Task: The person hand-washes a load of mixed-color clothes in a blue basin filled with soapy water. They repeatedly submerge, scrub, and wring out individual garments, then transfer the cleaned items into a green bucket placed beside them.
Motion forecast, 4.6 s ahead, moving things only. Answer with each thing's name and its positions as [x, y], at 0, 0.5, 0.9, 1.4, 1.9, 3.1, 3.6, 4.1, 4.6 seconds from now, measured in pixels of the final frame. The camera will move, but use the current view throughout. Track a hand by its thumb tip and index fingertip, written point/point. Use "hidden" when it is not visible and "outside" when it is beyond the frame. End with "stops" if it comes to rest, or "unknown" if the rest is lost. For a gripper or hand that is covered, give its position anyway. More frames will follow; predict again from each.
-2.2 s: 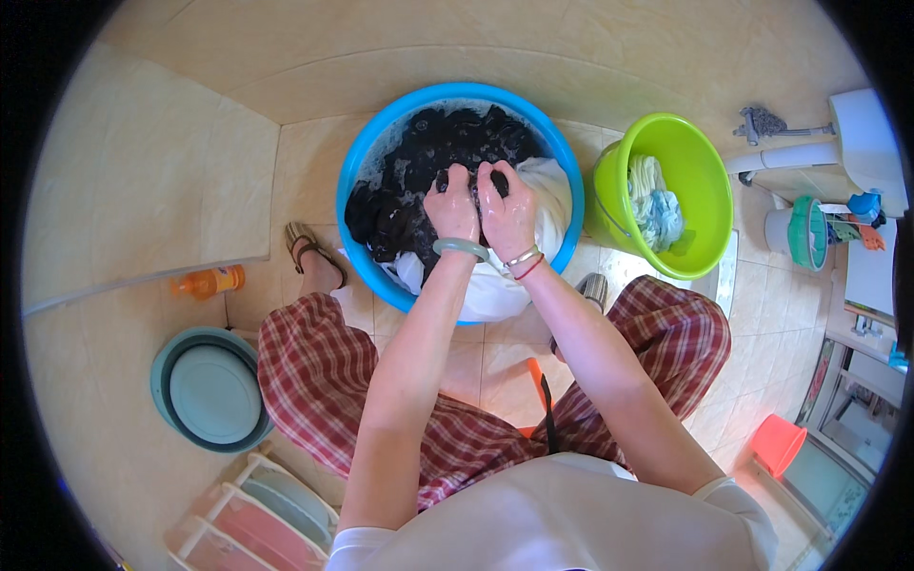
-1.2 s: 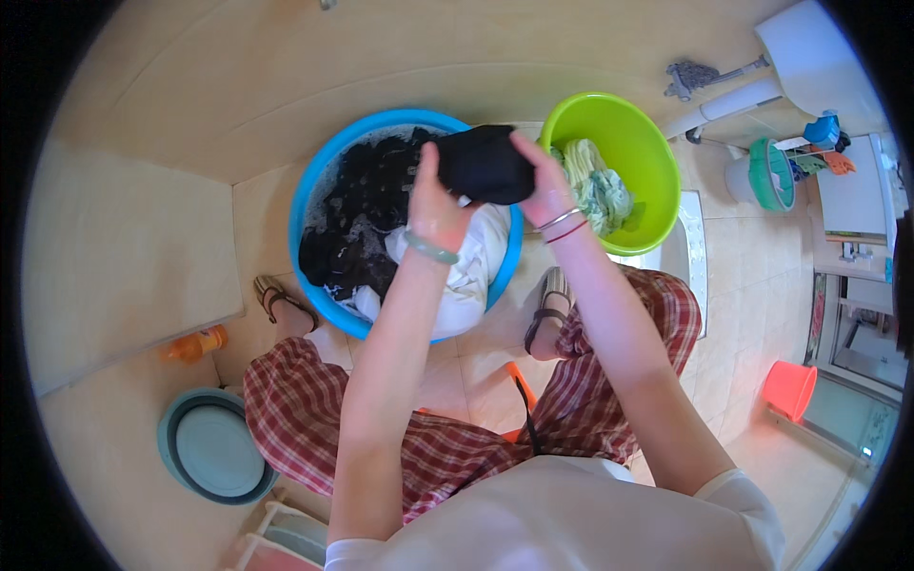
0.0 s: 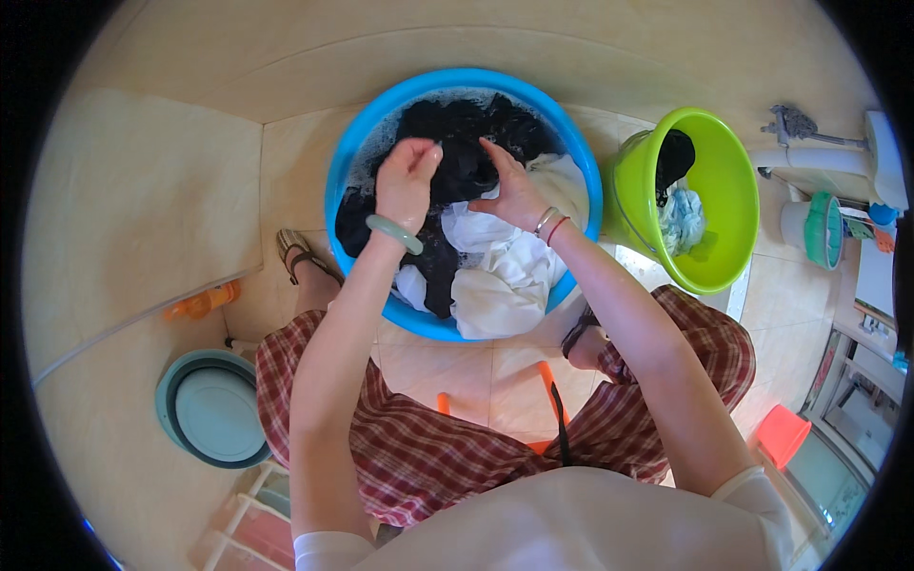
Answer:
dark navy garment with blue trim: [457, 168] [437, 122] [455, 168] [453, 177] [453, 201] [459, 185] [429, 198] [430, 211] [468, 193]
left hand: [439, 151]/[438, 149] [370, 94]/[359, 96] [454, 198]/[432, 169] [433, 162]/[451, 161] [442, 179]/[459, 161] [452, 194]/[435, 169] [429, 163]/[449, 161] [430, 179]/[457, 173] [423, 175]/[434, 170]
right hand: [473, 201]/[484, 144] [496, 151]/[506, 123] [464, 182]/[472, 164] [454, 174]/[459, 160] [423, 248]/[421, 215] [476, 193]/[472, 168] [440, 237]/[414, 225] [408, 227]/[413, 208] [488, 148]/[495, 154]

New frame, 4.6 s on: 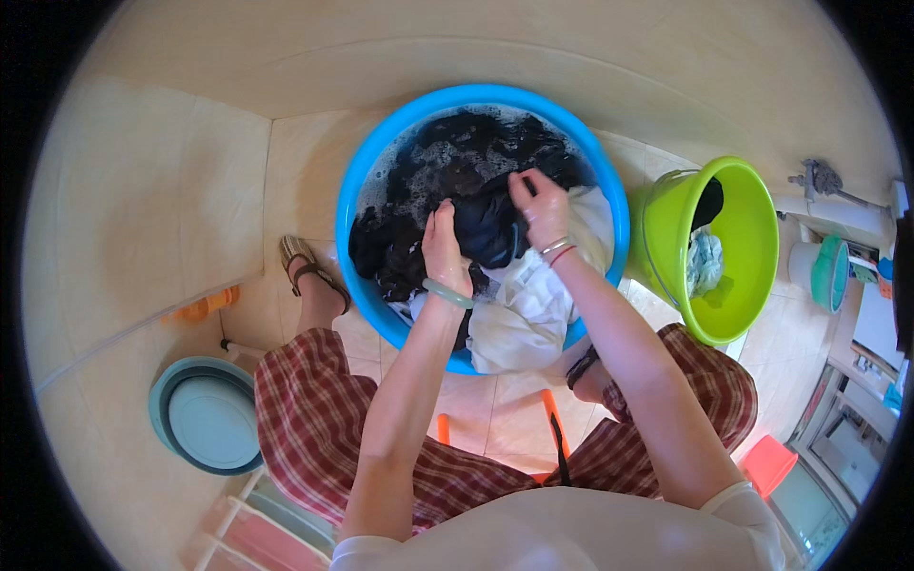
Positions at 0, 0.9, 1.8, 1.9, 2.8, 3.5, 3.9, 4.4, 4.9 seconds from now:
dark navy garment with blue trim: [488, 224] hidden [532, 219] [537, 225] [527, 273] [550, 319] [528, 316] [512, 257] [502, 270]
left hand: [444, 203]/[454, 195] [486, 214]/[471, 188] [469, 220]/[494, 208] [477, 222]/[504, 209] [495, 240]/[501, 231] [568, 365]/[589, 363] [567, 384]/[571, 384] [497, 231]/[502, 224] [453, 238]/[498, 233]
right hand: [514, 178]/[520, 183] [494, 220]/[485, 201] [586, 221]/[588, 179] [587, 212]/[587, 178] [571, 250]/[560, 237] [519, 269]/[488, 259] [478, 281]/[472, 292] [545, 212]/[519, 219] [553, 246]/[530, 230]

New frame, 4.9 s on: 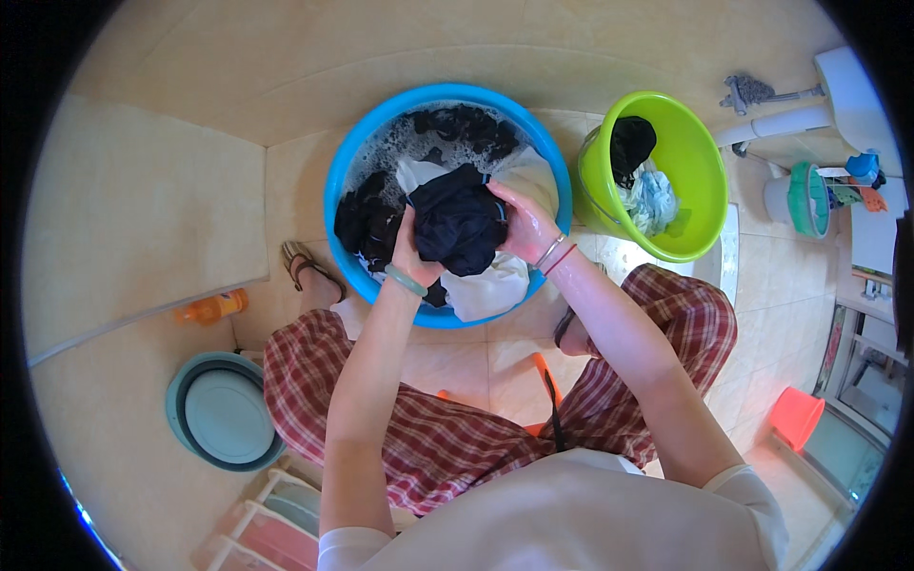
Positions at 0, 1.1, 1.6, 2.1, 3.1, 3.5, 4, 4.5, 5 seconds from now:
dark navy garment with blue trim: [458, 221] [651, 181] stops
white garment: [493, 278] [490, 231] [474, 232] [487, 246] [487, 160] [467, 146] [458, 195] [467, 219] [454, 187]
left hand: [414, 200]/[451, 192] [495, 242]/[484, 197] [450, 223]/[449, 207] [460, 214]/[453, 208] [468, 241]/[437, 179] [459, 193]/[461, 182] [443, 200]/[400, 172] [442, 203]/[425, 181] [428, 172]/[440, 164]
right hand: [491, 188]/[476, 185] [562, 197]/[559, 157] [487, 230]/[479, 201] [492, 200]/[494, 194] [547, 49]/[522, 48] [520, 42]/[500, 29] [472, 201]/[464, 168] [477, 201]/[474, 187] [430, 236]/[428, 218]

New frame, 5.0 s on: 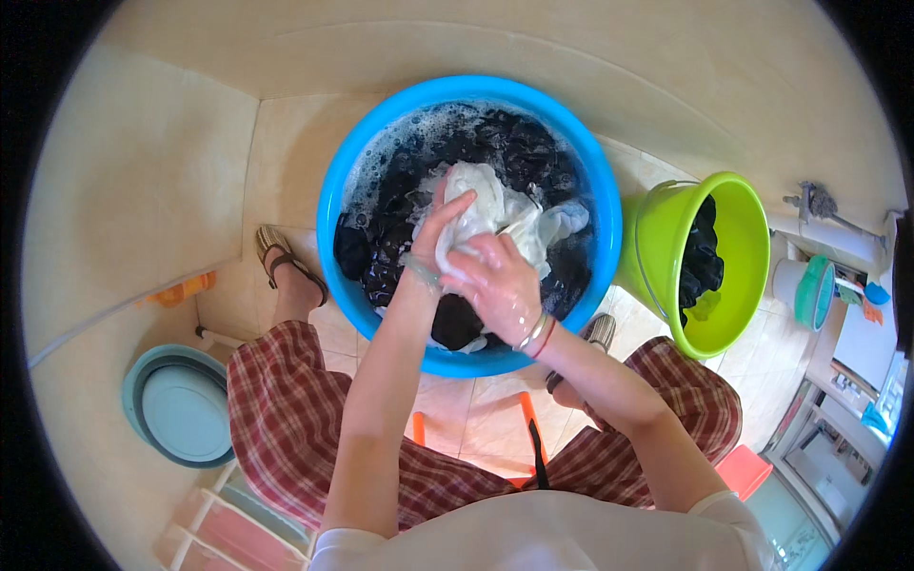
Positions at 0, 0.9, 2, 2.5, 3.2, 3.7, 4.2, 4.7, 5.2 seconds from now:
white garment: [488, 221] [467, 240] [546, 250] [471, 228] [484, 248] [485, 247] [481, 257] [485, 251] [516, 258]
left hand: [458, 193]/[473, 182] [546, 276]/[523, 266] [484, 231]/[469, 195] [457, 235]/[448, 188] [454, 200]/[448, 193] [482, 213]/[491, 197] [466, 229]/[467, 217] [470, 239]/[464, 215] [486, 223]/[469, 194]
right hand: [450, 283]/[451, 261] [532, 249]/[527, 242] [613, 241]/[604, 227] [477, 240]/[471, 197] [479, 210]/[467, 198] [454, 328]/[438, 299] [484, 225]/[489, 225] [501, 240]/[487, 210] [503, 217]/[503, 208]

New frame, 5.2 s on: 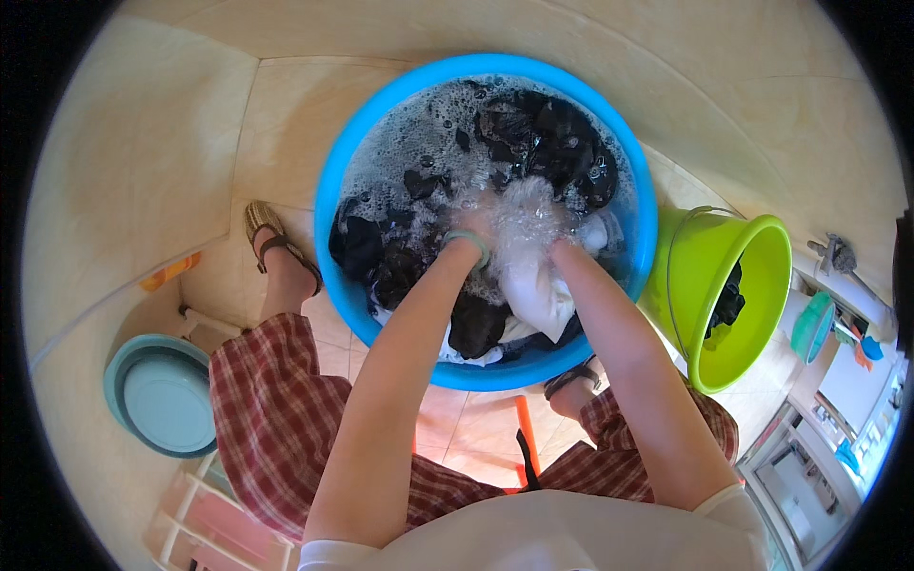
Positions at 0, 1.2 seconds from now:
white garment: [528, 257] [518, 296]
left hand: [502, 217]/[484, 182] [498, 256]/[492, 235]
right hand: [519, 211]/[519, 199] [543, 224]/[551, 225]

